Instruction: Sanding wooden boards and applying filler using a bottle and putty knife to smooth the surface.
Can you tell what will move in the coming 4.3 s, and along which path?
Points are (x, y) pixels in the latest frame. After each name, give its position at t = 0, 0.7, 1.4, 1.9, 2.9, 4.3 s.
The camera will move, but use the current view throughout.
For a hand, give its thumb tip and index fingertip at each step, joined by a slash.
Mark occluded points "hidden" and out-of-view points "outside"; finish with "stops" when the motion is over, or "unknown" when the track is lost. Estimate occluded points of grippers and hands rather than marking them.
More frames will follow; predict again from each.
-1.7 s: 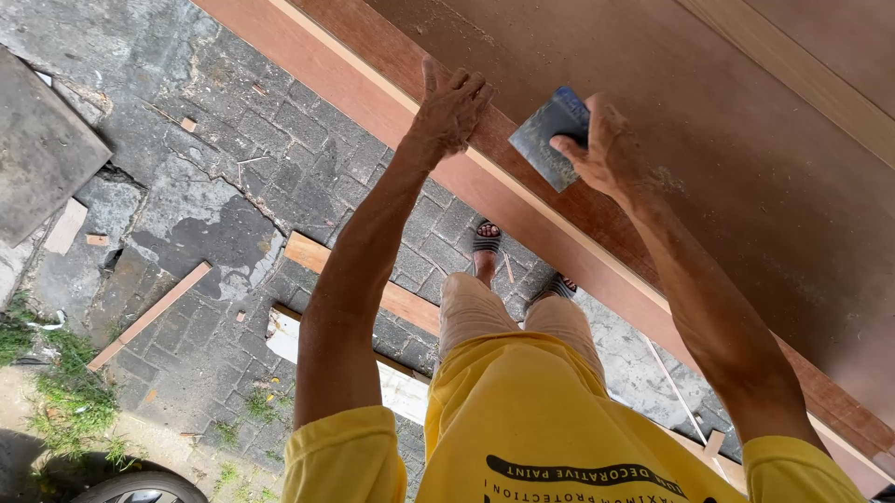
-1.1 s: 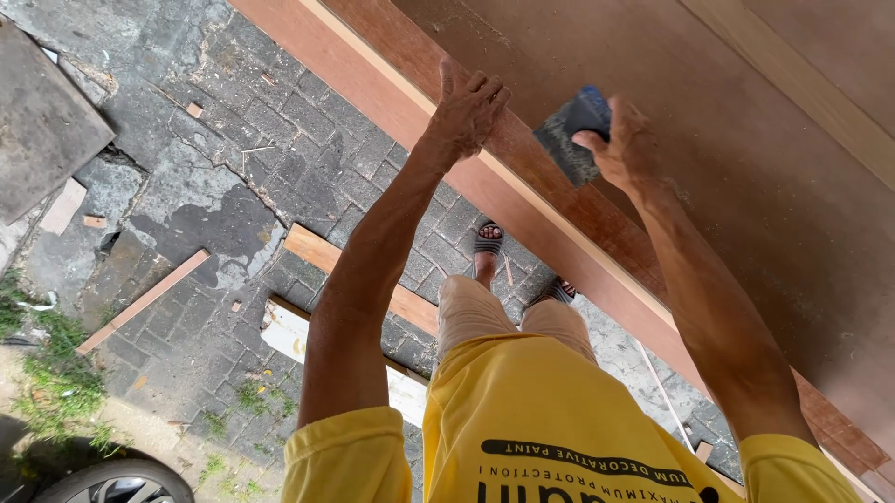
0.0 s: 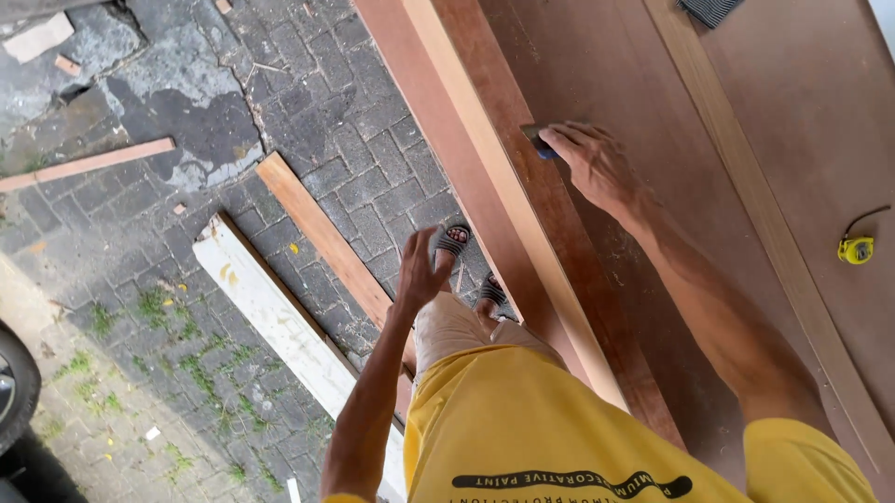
putty knife with blue handle: (540, 140) (539, 159) (586, 255) (616, 310) (610, 313) (634, 381)
left hand: (448, 262)/(439, 230) (430, 352)/(415, 339) (438, 371)/(423, 359) (440, 371)/(425, 358) (379, 456)/(366, 441) outside/(442, 501)
right hand: (570, 150)/(542, 134) (560, 170)/(540, 170) (601, 267)/(583, 265) (625, 317)/(612, 316) (627, 326)/(609, 318) (656, 393)/(638, 381)

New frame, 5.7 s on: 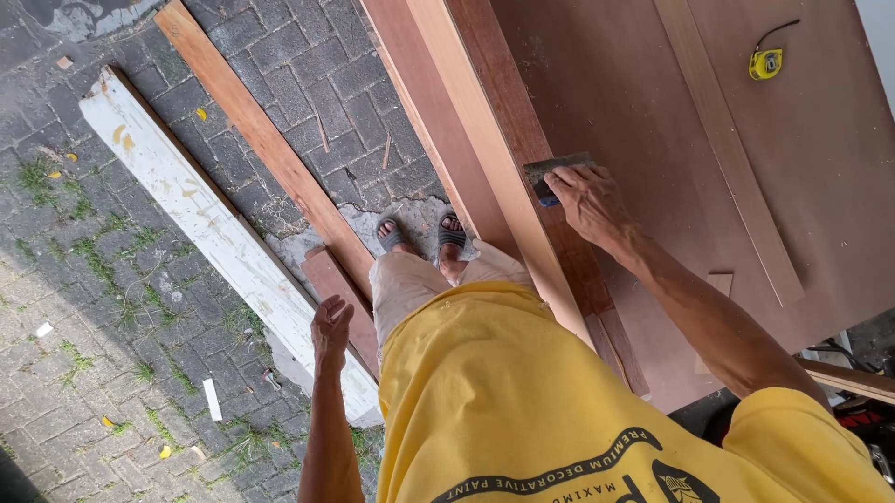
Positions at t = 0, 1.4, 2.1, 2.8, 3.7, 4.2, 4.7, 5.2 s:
putty knife with blue handle: (551, 175) (610, 317) (608, 297) (625, 321) (748, 454) (669, 420) (674, 391) (641, 404)
long reddish plywood beam with pale side: (503, 126) (503, 126) (503, 126) (503, 126) (506, 168) (502, 166) stops
left hand: (351, 304)/(338, 295) (394, 375)/(380, 361) (426, 392)/(409, 376) (441, 387)/(426, 369) (546, 287)/(600, 254) (536, 262)/(578, 251) stops
right hand: (564, 193)/(550, 180) (618, 336)/(607, 325) (617, 311)/(604, 302) (645, 334)/(631, 326) (761, 481)/(750, 472) (658, 427)/(696, 431) (661, 401)/(700, 410) (632, 413)/(666, 410)

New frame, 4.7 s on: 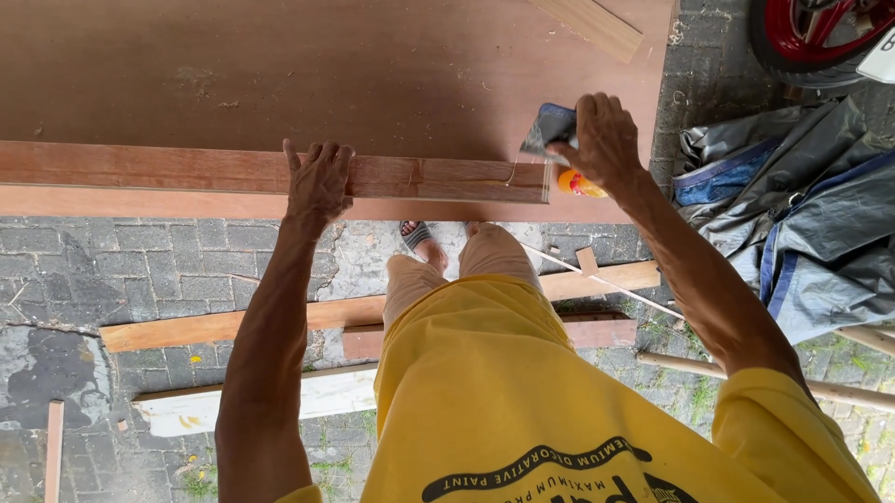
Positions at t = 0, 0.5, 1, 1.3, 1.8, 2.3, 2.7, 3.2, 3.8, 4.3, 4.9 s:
putty knife with blue handle: (550, 131) (543, 175) (562, 152) (552, 154) (504, 160) (505, 167) (505, 173) (490, 151) (464, 173) (440, 170) (441, 128)
long reddish plywood beam with pale side: (273, 172) (271, 172) (275, 173) (272, 174) (255, 172) (259, 171) (255, 172) (248, 171) (242, 170) (225, 174) (225, 177)
right hand: (555, 151)/(582, 116) (546, 191)/(566, 152) (565, 173)/(589, 135) (559, 173)/(582, 138) (510, 180)/(527, 146) (511, 185)/(530, 150) (510, 186)/(528, 151) (498, 175)/(517, 138) (474, 182)/(489, 149) (445, 186)/(465, 149) (443, 147)/(467, 105)

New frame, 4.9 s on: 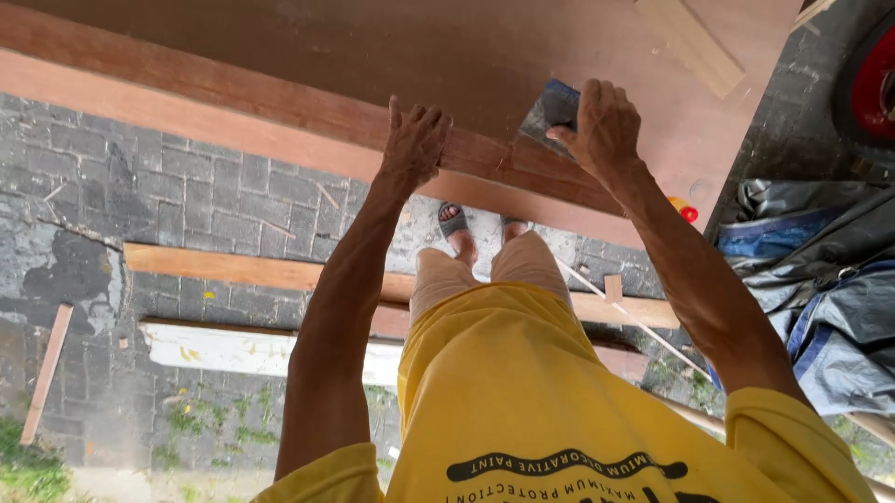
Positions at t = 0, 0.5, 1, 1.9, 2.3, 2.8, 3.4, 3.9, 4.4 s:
putty knife with blue handle: (551, 116) (510, 151) (547, 94) (436, 122) (452, 116) (493, 78) (428, 123) (395, 139) (473, 141)
long reddish plywood beam with pale side: (319, 117) (330, 115) (341, 124) (413, 146) (426, 155) (440, 154) (442, 176) (451, 178) (463, 179)
left hand: (434, 173)/(446, 127) (430, 173)/(443, 127) (435, 168)/(449, 118) (581, 224)/(621, 224) (577, 215)/(617, 201) (574, 209)/(615, 202) (578, 208)/(607, 206) (581, 210)/(607, 205) (579, 208)/(604, 218)
right hand: (546, 136)/(587, 99) (517, 169)/(540, 133) (542, 107)/(586, 71) (432, 129)/(451, 86) (447, 124)/(468, 76) (513, 50)/(483, 17) (450, 95)/(445, 106) (414, 124)/(387, 136) (497, 136)/(485, 151)

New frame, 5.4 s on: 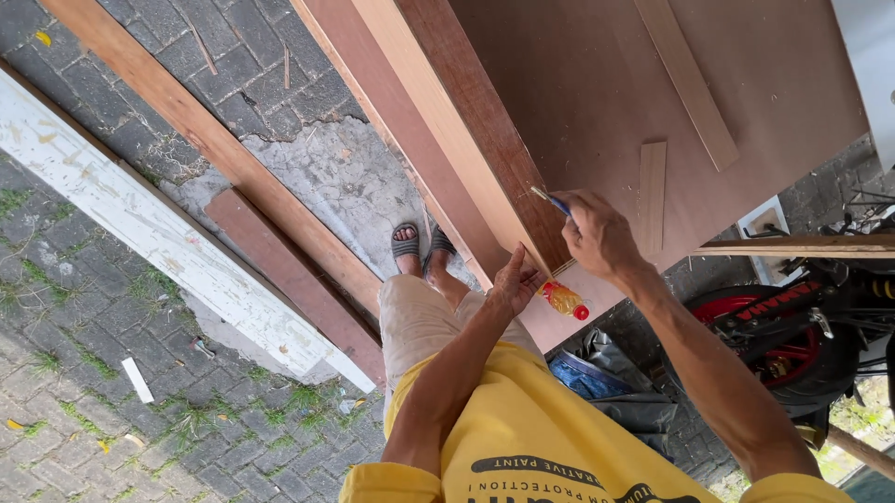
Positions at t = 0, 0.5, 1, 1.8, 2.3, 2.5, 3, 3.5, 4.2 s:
putty knife with blue handle: (552, 201) (559, 235) (561, 236) (562, 209) (572, 251) (585, 271) (608, 294) (600, 265) (669, 256)
long reddish plywood beam with pale side: (468, 126) (460, 131) (474, 143) (489, 167) (495, 178) (499, 184) stops
right hand: (570, 221)/(552, 199) (577, 254)/(559, 232) (578, 244)/(562, 237) (581, 219)/(562, 208) (588, 265)/(574, 260) (595, 288)/(581, 282) (624, 302)/(607, 297) (603, 282)/(585, 273) (683, 258)/(683, 234)

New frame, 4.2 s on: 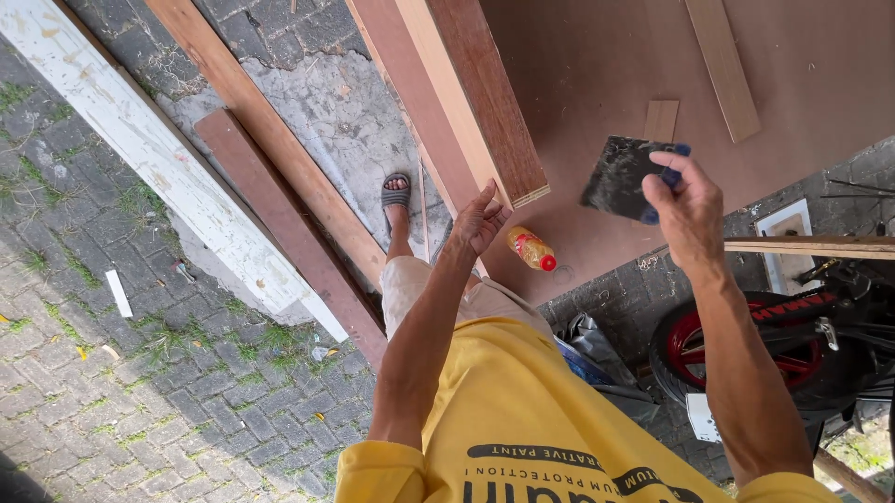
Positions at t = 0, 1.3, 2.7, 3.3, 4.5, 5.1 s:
putty knife with blue handle: (632, 179) (598, 172) outside (547, 41) (596, 196) (601, 168)
long reddish plywood beam with pale side: (473, 98) (467, 87) (442, 25) (447, 32) (452, 27) outside
right hand: (646, 179)/(651, 154) (591, 178)/(631, 184) outside (557, 49)/(567, 43) (611, 207)/(610, 202) (588, 175)/(579, 168)

